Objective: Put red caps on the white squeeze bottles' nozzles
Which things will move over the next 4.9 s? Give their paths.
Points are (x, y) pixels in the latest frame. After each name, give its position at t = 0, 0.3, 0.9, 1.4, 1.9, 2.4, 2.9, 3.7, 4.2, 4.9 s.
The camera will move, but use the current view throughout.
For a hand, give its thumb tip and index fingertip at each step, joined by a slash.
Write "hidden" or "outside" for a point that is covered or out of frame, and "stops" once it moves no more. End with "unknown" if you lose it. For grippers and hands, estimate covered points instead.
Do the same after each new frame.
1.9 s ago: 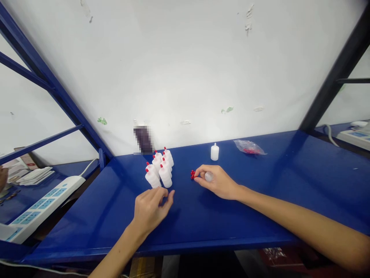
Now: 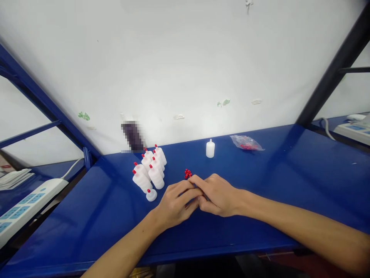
white nozzle lid: (192, 193) (184, 196) (149, 192) (148, 194) (148, 194) (148, 194) (148, 194) (148, 194) (148, 194) hidden
stack of white nozzle lids: (210, 149) (210, 149) (210, 149) (210, 149) (210, 149) (206, 164) (202, 177) (203, 182) (207, 172) (207, 171)
white nozzle lid: hidden hidden hidden hidden hidden hidden (198, 177) (202, 181) (143, 188) (148, 191)
small red cap: (184, 196) (174, 200) (144, 187) (145, 189) (145, 189) (145, 189) (145, 189) (145, 189) hidden hidden
small red cap: hidden hidden hidden hidden hidden hidden (188, 179) (157, 182) (139, 184) (145, 184)
left hand: (197, 197)/(203, 194) (174, 201)/(176, 199) (147, 191)/(147, 187) (170, 210)/(175, 208) (187, 179)/(187, 168) (185, 177)/(185, 178) (192, 180)/(192, 180) (197, 186)/(202, 187) (140, 188)/(141, 182) (144, 188)/(147, 179)
right hand: (198, 198)/(191, 191) (190, 201)/(187, 189) (215, 155)/(210, 152) (214, 131)/(209, 124) (211, 138)/(207, 143) (204, 159)/(202, 165) (194, 181)/(195, 181) (191, 189)/(204, 191) (199, 159)/(198, 168) (199, 163)/(199, 167)

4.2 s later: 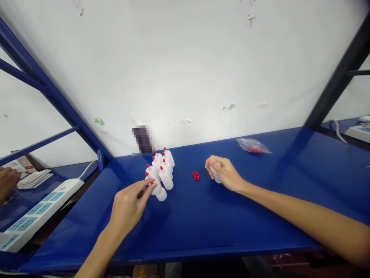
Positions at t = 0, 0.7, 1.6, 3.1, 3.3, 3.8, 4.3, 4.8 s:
stack of white nozzle lids: (217, 172) (216, 171) (212, 170) (214, 182) (215, 180) (221, 170) (214, 169) (212, 169)
white nozzle lid: hidden hidden (210, 169) (212, 181) (186, 182) (157, 186) stops
white nozzle lid: hidden hidden hidden hidden hidden (220, 166) (212, 164) (210, 167)
small red cap: hidden hidden hidden hidden (177, 182) (154, 180) stops
left hand: (153, 187)/(153, 182) (157, 187)/(158, 179) (195, 180)/(196, 180) (206, 187)/(211, 186) (178, 185)/(180, 182) (153, 182)/(155, 178) (200, 184)/(200, 181) (197, 181)/(200, 181)
right hand: (208, 160)/(207, 169) (207, 164)/(208, 168) (201, 174)/(201, 167) (202, 185)/(216, 188) (204, 180)/(212, 187) (214, 167)/(216, 170) (208, 167)/(209, 173) (208, 171)/(206, 171)

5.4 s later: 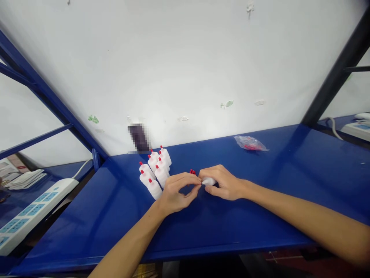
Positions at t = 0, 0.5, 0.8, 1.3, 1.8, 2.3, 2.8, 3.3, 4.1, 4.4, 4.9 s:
stack of white nozzle lids: (210, 181) (209, 185) (209, 186) (210, 182) (212, 169) (209, 167) (210, 169) (207, 177) (210, 182) (212, 169) (207, 167)
white nozzle lid: (207, 181) (207, 185) (208, 186) (195, 185) (149, 180) stops
white nozzle lid: hidden hidden hidden hidden (213, 169) (209, 166) (209, 167) (205, 177) (208, 182) (176, 202) (166, 197)
small red cap: hidden hidden hidden hidden hidden hidden hidden (198, 176) (179, 193) (173, 199) (165, 193)
left hand: (198, 187)/(202, 185) (198, 187)/(206, 190) (198, 188)/(205, 190) (188, 189)/(187, 187) (151, 176)/(147, 177) (192, 186)/(192, 185) (190, 178)/(191, 177) (197, 179)/(198, 178) (201, 188)/(204, 188) (172, 198)/(170, 197) (195, 177)/(195, 177)
right hand: (204, 188)/(206, 187) (198, 191)/(208, 188) (196, 190)/(207, 191) (199, 189)/(205, 188) (210, 170)/(207, 173) (205, 170)/(204, 172) (205, 171)/(206, 174) (202, 179)/(205, 180) (199, 184)/(202, 187) (200, 177)/(203, 171) (207, 168)/(202, 171)

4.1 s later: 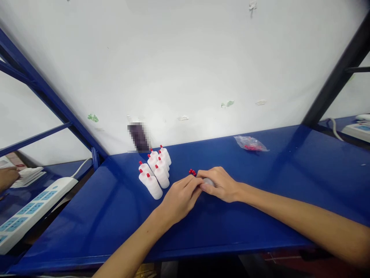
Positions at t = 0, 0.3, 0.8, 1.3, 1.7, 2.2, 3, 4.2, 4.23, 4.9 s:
stack of white nozzle lids: (209, 182) (211, 169) (207, 167) (210, 167) (208, 171) (211, 178) hidden hidden hidden (212, 178)
white nozzle lid: (208, 182) (176, 202) (166, 197) stops
white nozzle lid: hidden hidden hidden (209, 166) (207, 171) (210, 178) hidden hidden hidden (211, 176)
small red cap: (179, 194) (172, 199) (164, 192) stops
left hand: (201, 188)/(204, 188) (171, 198)/(170, 196) (195, 177)/(195, 176) (197, 179)/(198, 179) (196, 173)/(204, 166) (204, 174)/(206, 174) (209, 182)/(207, 181) (198, 210)/(201, 211) (202, 207)/(204, 210) (204, 174)/(204, 172)
right hand: (198, 184)/(202, 187) (199, 176)/(203, 170) (207, 168)/(202, 171) (209, 169)/(203, 171) (208, 174)/(207, 176) (204, 170)/(206, 182) (201, 180)/(208, 191) (195, 175)/(196, 175) (195, 175)/(196, 175) (204, 169)/(205, 175)

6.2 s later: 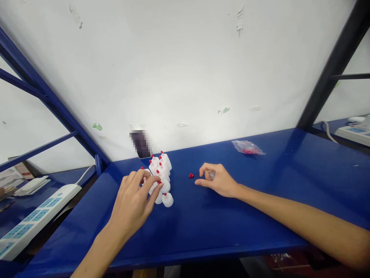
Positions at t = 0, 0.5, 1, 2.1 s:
left hand: (159, 184)/(159, 181) (168, 187)/(171, 179) (190, 176)/(193, 174) (203, 180)/(206, 178)
right hand: (194, 181)/(202, 177) (207, 168)/(203, 171) (207, 168)/(214, 176) (208, 175)/(205, 173)

